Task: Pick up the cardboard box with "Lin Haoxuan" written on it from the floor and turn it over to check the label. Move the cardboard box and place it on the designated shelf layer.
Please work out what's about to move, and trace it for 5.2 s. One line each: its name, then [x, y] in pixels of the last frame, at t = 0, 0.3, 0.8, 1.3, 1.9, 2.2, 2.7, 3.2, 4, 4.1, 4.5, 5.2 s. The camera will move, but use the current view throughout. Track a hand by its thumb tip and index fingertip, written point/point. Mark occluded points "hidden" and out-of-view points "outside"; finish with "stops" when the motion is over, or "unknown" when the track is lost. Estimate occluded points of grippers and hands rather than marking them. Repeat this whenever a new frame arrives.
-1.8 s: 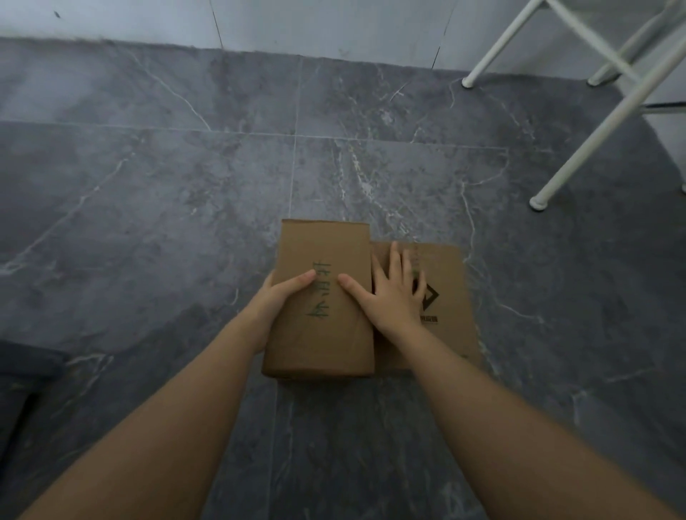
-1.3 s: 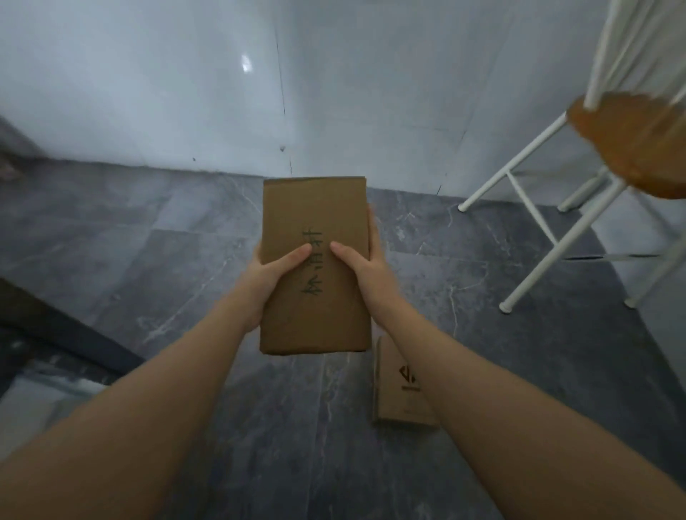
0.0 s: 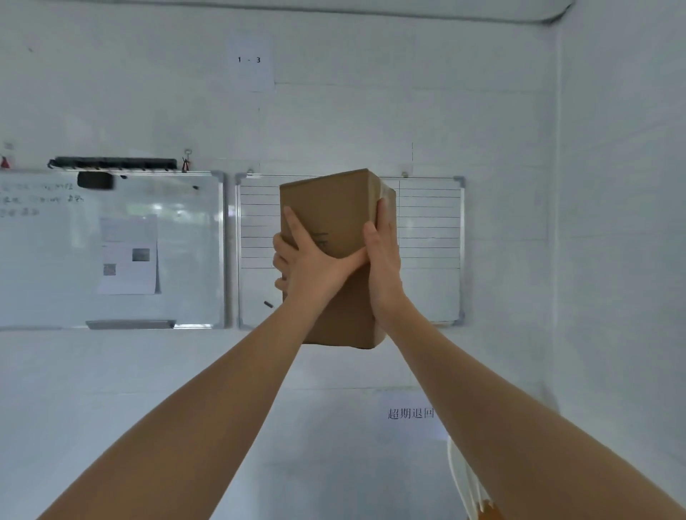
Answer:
cardboard box with handwritten name: [336, 258] [329, 259] [340, 280] [339, 273] [328, 274] [331, 268] [361, 279] [352, 279] [318, 303] [302, 320] hidden hidden
left hand: [371, 240]/[284, 206] [357, 239]/[277, 213] [330, 255]/[297, 218] [329, 249]/[278, 216] [384, 275]/[268, 217] [369, 265]/[269, 211] [335, 268]/[302, 224] [314, 258]/[295, 228] [253, 270]/[228, 255] [227, 289]/[197, 274] unknown
right hand: [367, 218]/[382, 194] [366, 223]/[365, 197] [372, 243]/[365, 249] [373, 232]/[387, 220] [382, 212]/[373, 220] [366, 233]/[375, 203] [388, 265]/[380, 250] [389, 259]/[374, 250] [362, 270]/[333, 251] [349, 278]/[315, 256] unknown

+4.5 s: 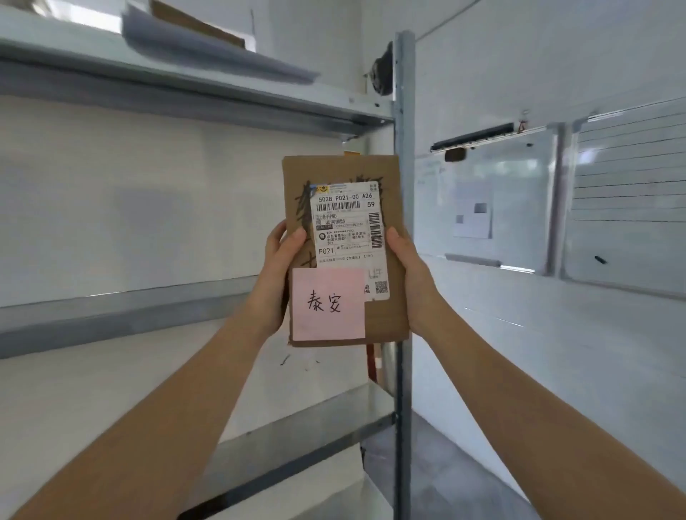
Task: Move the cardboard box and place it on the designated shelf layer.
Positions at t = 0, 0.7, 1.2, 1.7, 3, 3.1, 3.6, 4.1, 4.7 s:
right hand: [379, 228]/[372, 214] outside unknown

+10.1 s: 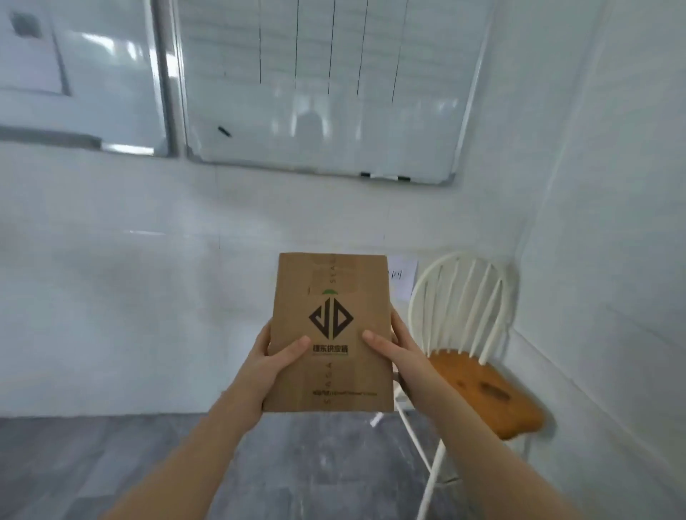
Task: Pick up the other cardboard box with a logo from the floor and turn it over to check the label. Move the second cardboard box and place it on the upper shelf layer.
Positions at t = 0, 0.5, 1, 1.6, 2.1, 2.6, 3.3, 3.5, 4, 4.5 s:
cardboard box with diamond logo: [331, 332] outside outside hidden hidden outside outside outside hidden hidden
left hand: [311, 342]/[296, 320] outside outside unknown
right hand: [359, 336]/[376, 298] outside outside unknown

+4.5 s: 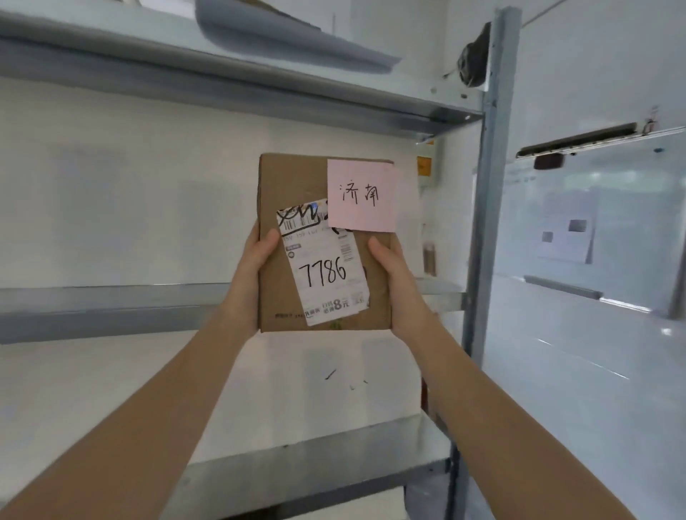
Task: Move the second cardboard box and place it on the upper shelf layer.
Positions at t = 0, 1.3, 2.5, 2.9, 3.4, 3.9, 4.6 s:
cardboard box with diamond logo: [326, 242] hidden hidden outside outside outside outside

